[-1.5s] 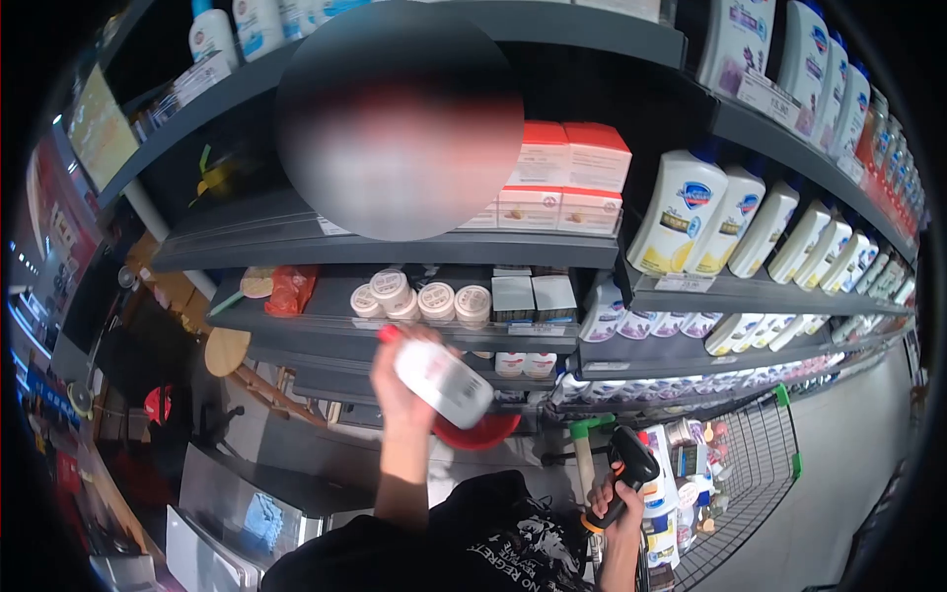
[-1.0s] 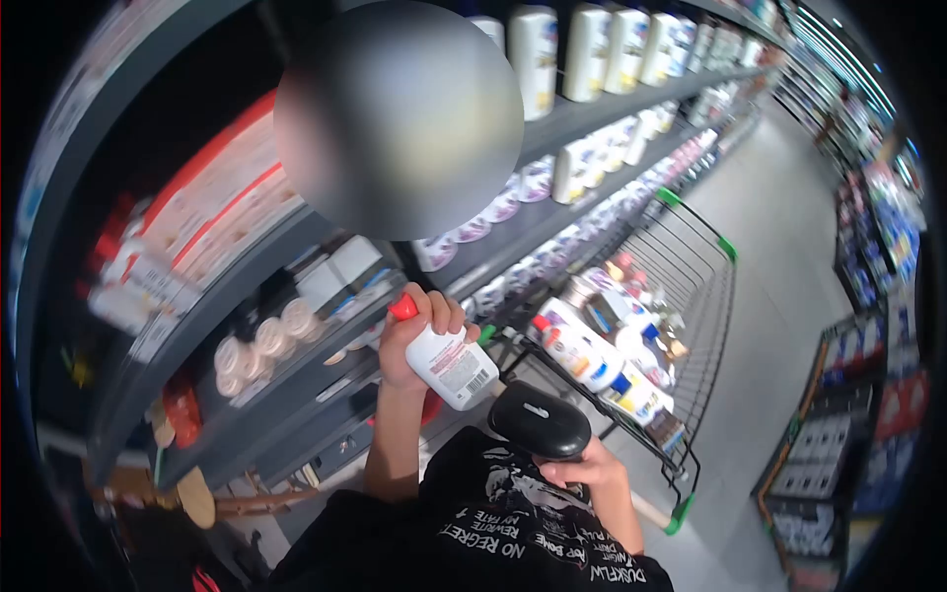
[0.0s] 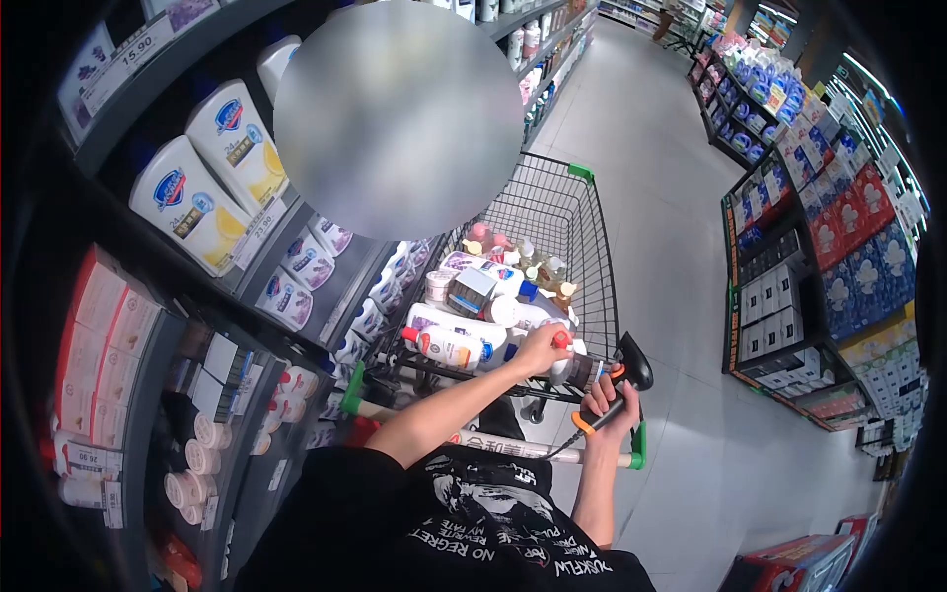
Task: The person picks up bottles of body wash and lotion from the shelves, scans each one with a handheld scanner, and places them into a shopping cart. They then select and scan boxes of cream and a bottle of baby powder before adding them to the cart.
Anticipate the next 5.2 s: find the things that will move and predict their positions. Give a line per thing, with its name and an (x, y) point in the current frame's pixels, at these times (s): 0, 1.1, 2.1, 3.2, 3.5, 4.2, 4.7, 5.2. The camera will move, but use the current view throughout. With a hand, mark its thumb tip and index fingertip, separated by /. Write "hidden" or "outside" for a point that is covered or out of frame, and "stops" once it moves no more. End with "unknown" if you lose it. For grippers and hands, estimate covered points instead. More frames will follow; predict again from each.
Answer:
black and orange handheld scanner: (623, 377) (404, 396) (414, 398) (417, 393) (404, 456) (568, 369) (567, 363) (497, 367)
pink cream box with red top: hidden (75, 393) (72, 391) (229, 445) (296, 409) (408, 330) (533, 366) (527, 369)
left hand: (569, 357)/(567, 343) (235, 433)/(228, 424) (81, 421)/(55, 376) (182, 438)/(207, 411) (253, 390)/(283, 381) (423, 335)/(402, 313) (520, 373)/(533, 329) (417, 363)/(411, 336)
right hand: (627, 384)/(620, 369) (421, 416)/(397, 403) (424, 419)/(406, 403) (427, 417)/(408, 401) (432, 494)/(400, 470) (572, 385)/(554, 366) (569, 378)/(552, 361) (509, 393)/(482, 373)

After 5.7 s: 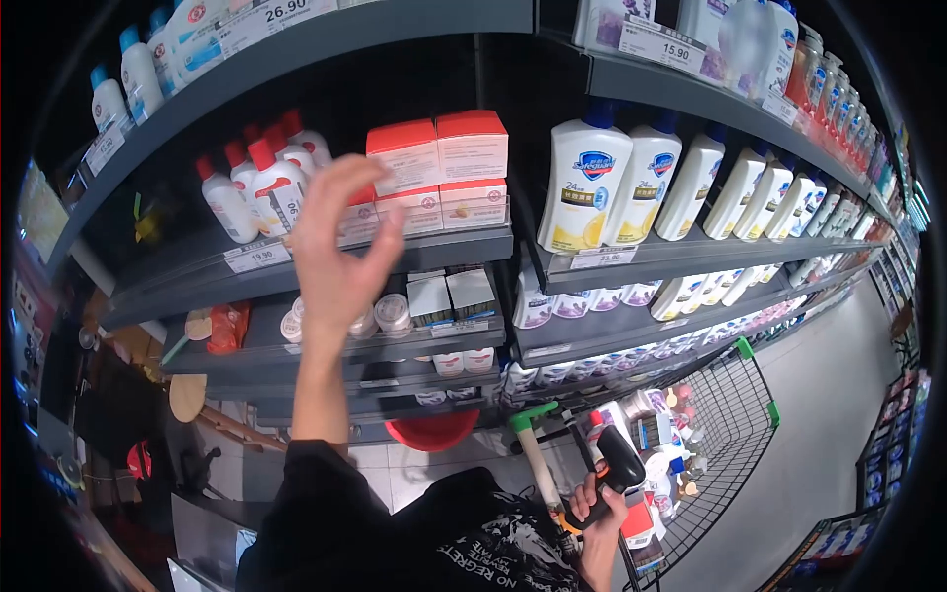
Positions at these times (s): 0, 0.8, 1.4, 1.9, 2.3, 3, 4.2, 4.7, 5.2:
black and orange handheld scanner: (614, 469) (615, 470) (592, 485) (661, 543) (661, 537) (658, 531) (653, 577) (672, 576) (672, 576)
pink cream box with red top: (404, 157) (389, 197) (547, 413) (627, 427) (648, 432) stops
left hand: (402, 215)/(394, 177) (362, 206)/(374, 163) (541, 376)/(561, 386) (642, 440)/(637, 421) (650, 452)/(669, 423) (634, 421)/(636, 408) (556, 454)/(562, 453) (614, 452)/(619, 449) (605, 466)/(609, 465)
right hand: (608, 490)/(599, 466) (606, 492)/(600, 468) (568, 520)/(577, 487) (647, 552)/(653, 532) (648, 548)/(653, 530) (648, 541)/(651, 522) (653, 583)/(654, 590) (667, 525)/(673, 524) (642, 507)/(646, 508)

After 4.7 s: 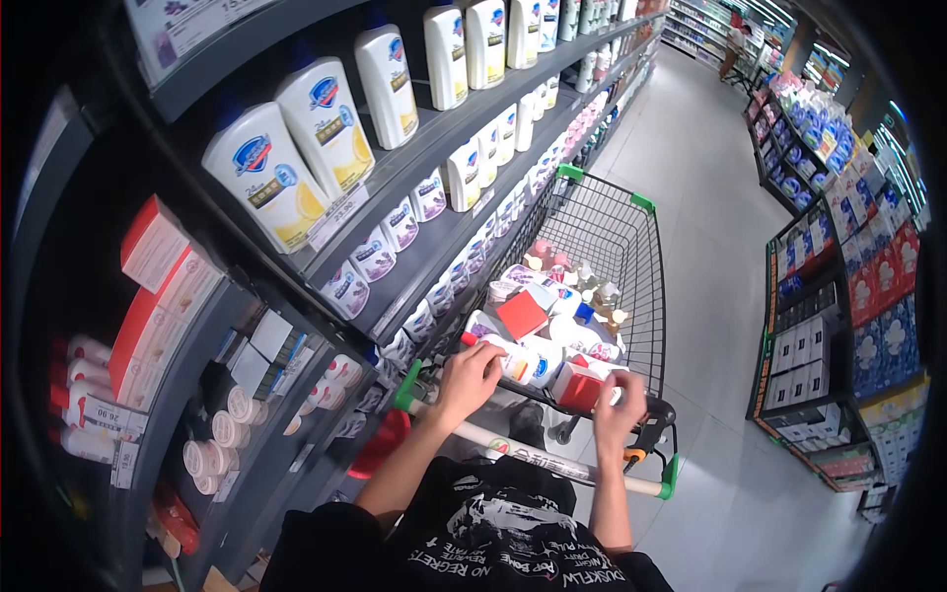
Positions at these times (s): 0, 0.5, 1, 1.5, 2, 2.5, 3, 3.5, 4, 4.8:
pink cream box with red top: (582, 385) (585, 377) (593, 369) (598, 363) (577, 335) (454, 387) (480, 401) (454, 403) (161, 411) (121, 306)
wire shopping cart with green corners: (562, 303) (575, 306) (579, 305) (585, 292) (589, 290) (580, 295) stops
left hand: (499, 362)/(501, 356) (508, 375)/(511, 371) (517, 368)/(520, 364) (524, 358)/(525, 354) (521, 354)/(523, 344) (404, 395)/(418, 374) (515, 425)/(463, 372) (471, 418)/(434, 393) (180, 413)/(130, 421) (100, 310)/(97, 310)
right hand: (609, 380)/(615, 375) (572, 382)/(578, 380) (595, 363)/(620, 346) (584, 367)/(629, 345) (591, 331)/(587, 308) (470, 347)/(438, 357) (484, 350)/(463, 375) (477, 360)/(453, 365) (472, 366)/(455, 363) (467, 370)/(454, 365)

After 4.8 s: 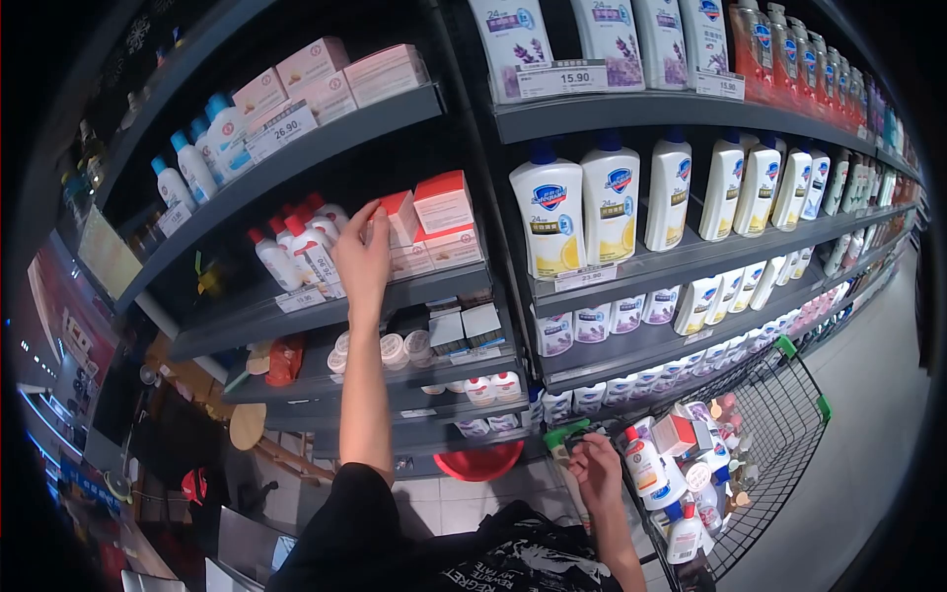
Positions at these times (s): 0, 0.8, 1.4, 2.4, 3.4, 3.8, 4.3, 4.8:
pink cream box with red top: (675, 435) (675, 435) (675, 435) (670, 430) (563, 408) (427, 364) (329, 234) (336, 225)
left hand: (382, 212)/(376, 209) (382, 247)/(367, 225) (613, 482)/(616, 475) (614, 475)/(617, 469) (570, 431)/(556, 395) (449, 390)/(415, 362) (339, 264)/(311, 236) (339, 256)/(317, 220)
right hand: (592, 448)/(587, 438) (598, 446)/(592, 437) (691, 441)/(713, 420) (662, 443)/(686, 419) (566, 436)/(602, 397) (563, 443)/(571, 428) (561, 446)/(567, 436) (559, 449)/(566, 437)

